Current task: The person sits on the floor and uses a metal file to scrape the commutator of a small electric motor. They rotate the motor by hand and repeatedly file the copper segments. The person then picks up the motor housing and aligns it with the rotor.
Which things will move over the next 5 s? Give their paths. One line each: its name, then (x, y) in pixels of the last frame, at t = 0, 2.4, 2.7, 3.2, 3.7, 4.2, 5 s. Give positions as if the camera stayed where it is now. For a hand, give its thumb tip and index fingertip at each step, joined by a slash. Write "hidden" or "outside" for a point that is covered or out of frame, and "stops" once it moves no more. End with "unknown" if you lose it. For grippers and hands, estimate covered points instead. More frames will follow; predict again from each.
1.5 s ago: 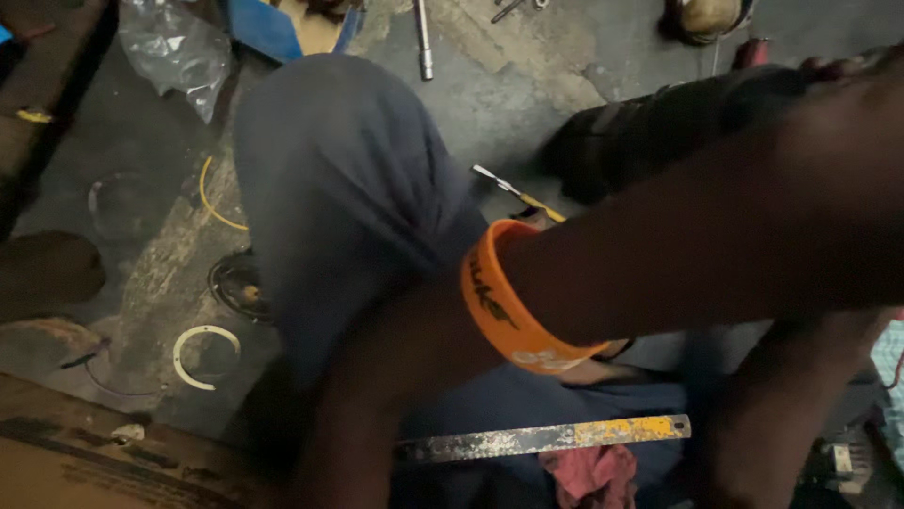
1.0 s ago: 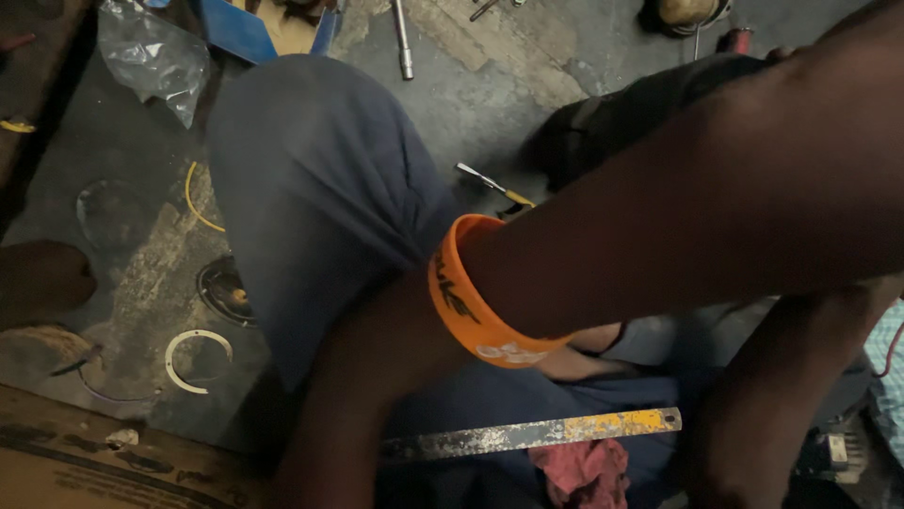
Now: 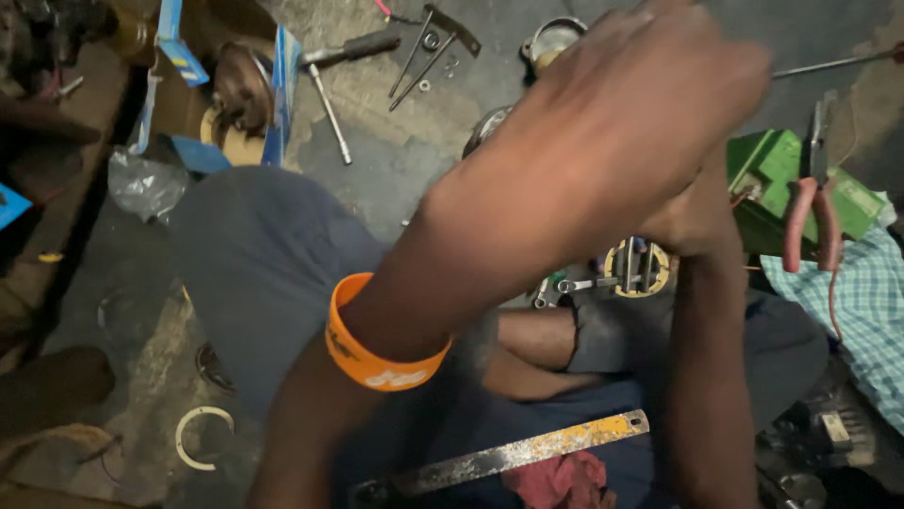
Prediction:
starter motor with solenoid and blue brush holder: hidden (608, 193) (606, 156) (608, 169) (608, 166) (599, 175) (570, 186)
left hand: (691, 133)/(721, 94) (642, 125)/(678, 78) (615, 116)/(703, 47) (615, 160)/(683, 72) (588, 178)/(634, 137) (597, 171)/(640, 146) (585, 203)/(618, 162)
right hand: (591, 218)/(618, 108) (610, 244)/(662, 80) (607, 236)/(664, 68) (602, 251)/(652, 93) (538, 227)/(593, 94) (526, 227)/(589, 106) (520, 256)/(567, 130)

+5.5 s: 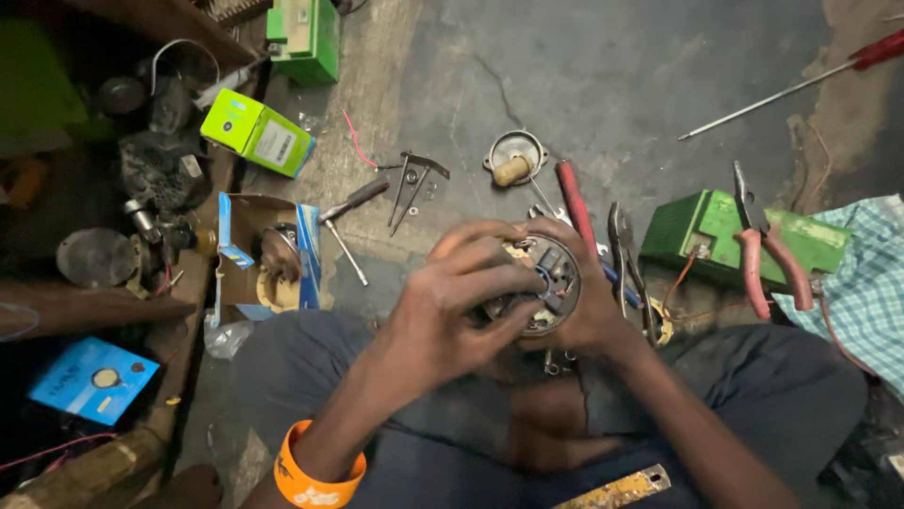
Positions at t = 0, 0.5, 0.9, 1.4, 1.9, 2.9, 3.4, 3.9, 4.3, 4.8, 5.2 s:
starter motor with solenoid and blue brush holder: (533, 287) (527, 290) (525, 287) (527, 272) (533, 275) (529, 239) (526, 243) (519, 251) (511, 245) (461, 252) (462, 262)
left hand: (533, 316)/(536, 286) (527, 313)/(529, 284) (528, 315)/(533, 277) (503, 330)/(459, 231) (501, 319)/(480, 258) (512, 285)/(467, 221) (503, 275)/(468, 211) (501, 288)/(465, 226) (485, 286)/(452, 224) (423, 288)/(398, 215) (426, 296)/(410, 220)
right hand: (517, 348)/(531, 227) (521, 349)/(513, 228) (526, 339)/(513, 223) (538, 336)/(543, 182) (540, 335)/(530, 213) (573, 298)/(560, 228) (512, 311)/(520, 244) (520, 315)/(526, 227) (537, 314)/(534, 220) (560, 310)/(540, 249) (534, 315)/(526, 230)

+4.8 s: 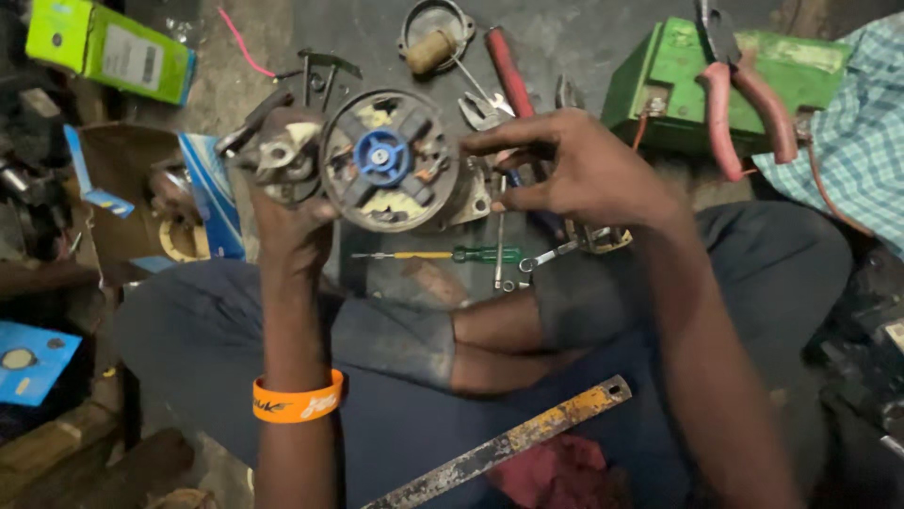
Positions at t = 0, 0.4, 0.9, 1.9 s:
starter motor with solenoid and blue brush holder: (379, 164) (374, 174) (405, 176) (433, 168)
left hand: (336, 212)/(298, 132) (335, 219)/(307, 134) (385, 233)/(342, 126) (377, 219)/(352, 134)
right hand: (498, 211)/(466, 144) (467, 222)/(443, 122) (468, 245)/(445, 156) (476, 232)/(469, 167)

